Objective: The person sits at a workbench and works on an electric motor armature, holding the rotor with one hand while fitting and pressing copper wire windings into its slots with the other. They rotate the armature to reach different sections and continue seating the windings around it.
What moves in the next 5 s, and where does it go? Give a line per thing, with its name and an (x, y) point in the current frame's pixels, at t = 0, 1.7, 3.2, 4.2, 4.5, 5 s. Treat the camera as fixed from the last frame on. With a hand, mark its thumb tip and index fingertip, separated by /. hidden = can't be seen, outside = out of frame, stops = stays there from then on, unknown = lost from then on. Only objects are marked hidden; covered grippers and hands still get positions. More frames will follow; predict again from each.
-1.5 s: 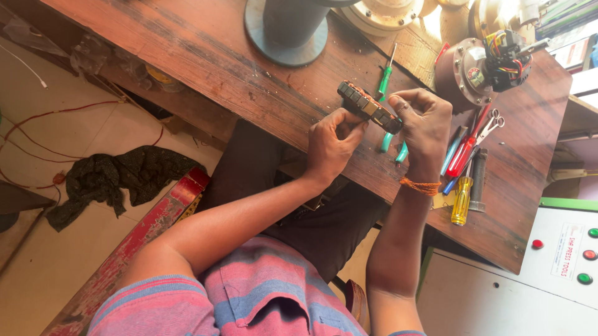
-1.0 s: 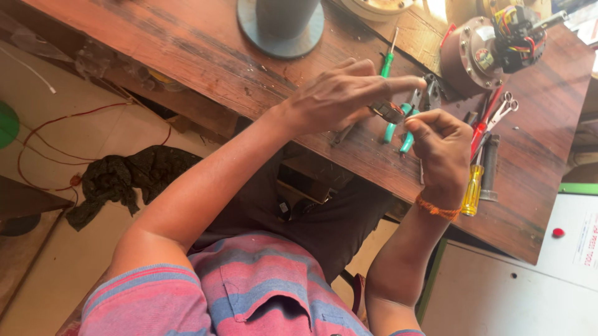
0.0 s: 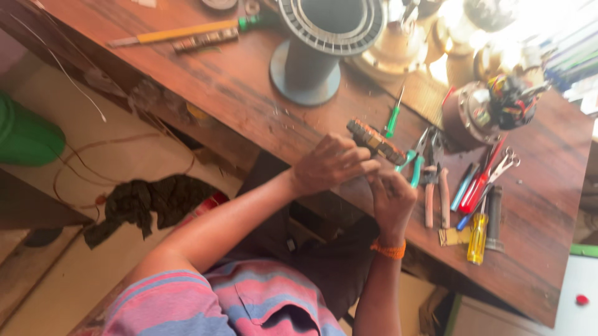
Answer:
left hand: (358, 171)/(376, 165) (367, 170)/(366, 167) (352, 179)/(368, 166) (366, 166)/(368, 160) (372, 165)/(371, 168) (372, 156)/(372, 157)
right hand: (371, 175)/(376, 177) outside (374, 174)/(374, 168) (404, 145)/(404, 144) (398, 127)/(396, 126) (395, 125)/(397, 123)

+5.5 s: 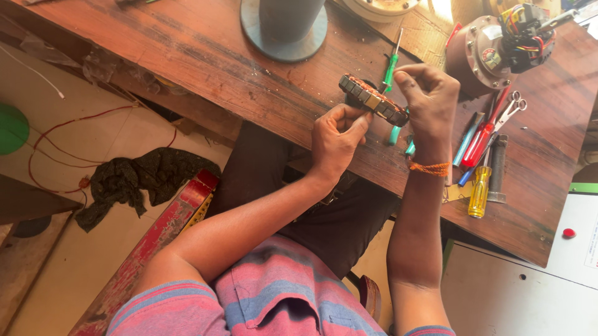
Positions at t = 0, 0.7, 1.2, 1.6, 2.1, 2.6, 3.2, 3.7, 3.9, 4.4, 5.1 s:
copper-wound motor armature: (374, 101) (386, 109) (382, 107) (382, 111) (383, 107) (385, 103) (379, 103) (375, 97) stops
left hand: (370, 115)/(369, 118) (380, 107)/(428, 79) (376, 119)/(398, 97) (377, 118)/(400, 102) (374, 110)/(395, 98) (372, 105)/(396, 96) (356, 114)/(386, 102) (350, 127)/(372, 116) (353, 125)/(373, 116) (369, 123)/(368, 121) (372, 111)/(365, 110)
right hand: (398, 75)/(397, 73) (433, 119)/(434, 119) (390, 153)/(392, 146) (365, 146)/(367, 141) (367, 145)/(369, 138) (359, 139)/(362, 134) (360, 142)/(362, 134) (359, 141)/(357, 133) (357, 140)/(357, 135) (399, 146)/(401, 143) (395, 79)/(393, 74)

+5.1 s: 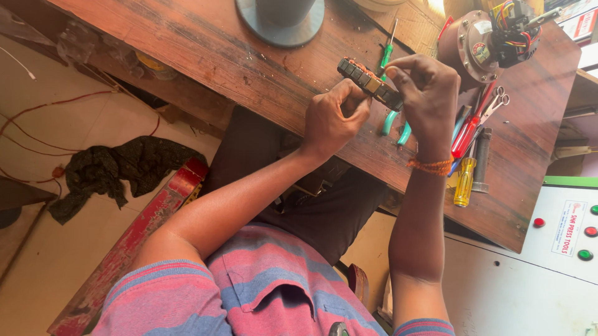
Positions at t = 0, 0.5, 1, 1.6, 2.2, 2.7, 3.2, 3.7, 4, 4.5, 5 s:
copper-wound motor armature: (370, 85) (371, 85) (379, 90) (378, 93) (375, 90) (369, 84) (369, 85) (379, 96) (376, 92) (369, 85) (369, 84)
left hand: (368, 100)/(361, 99) (379, 108)/(379, 96) (373, 101)/(420, 57) (374, 99)/(394, 88) (370, 104)/(398, 95) (366, 117)/(363, 110) (362, 100)/(362, 100) (379, 104)/(420, 70) (378, 103)/(414, 64) (365, 118)/(367, 112) (366, 100)/(359, 103)
right hand: (392, 68)/(390, 63) (398, 71)/(400, 71) (425, 93)/(425, 91) (361, 122)/(363, 117) (351, 132)/(354, 129) (393, 115)/(395, 112) (390, 68)/(391, 67) (420, 112)/(422, 108) (373, 132)/(372, 125) (380, 129)/(383, 123) (385, 68)/(388, 67)

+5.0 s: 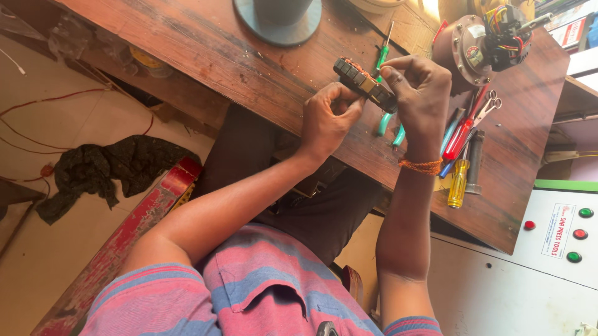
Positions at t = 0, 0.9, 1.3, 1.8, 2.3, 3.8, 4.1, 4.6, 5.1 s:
left hand: (362, 100)/(355, 102) (371, 100)/(410, 62) (370, 102)/(391, 77) (344, 99)/(367, 69) (297, 91)/(300, 81) (297, 93)/(300, 80) (297, 92)/(300, 80) (296, 92)/(299, 80) (302, 90)/(309, 80)
right hand: (382, 68)/(385, 67) (385, 129)/(387, 126) (357, 126)/(357, 118) (354, 128)/(357, 122) (352, 132)/(354, 124) (348, 133)/(347, 121) (359, 138)/(359, 128) (377, 269)/(331, 276) (337, 270)/(319, 272)

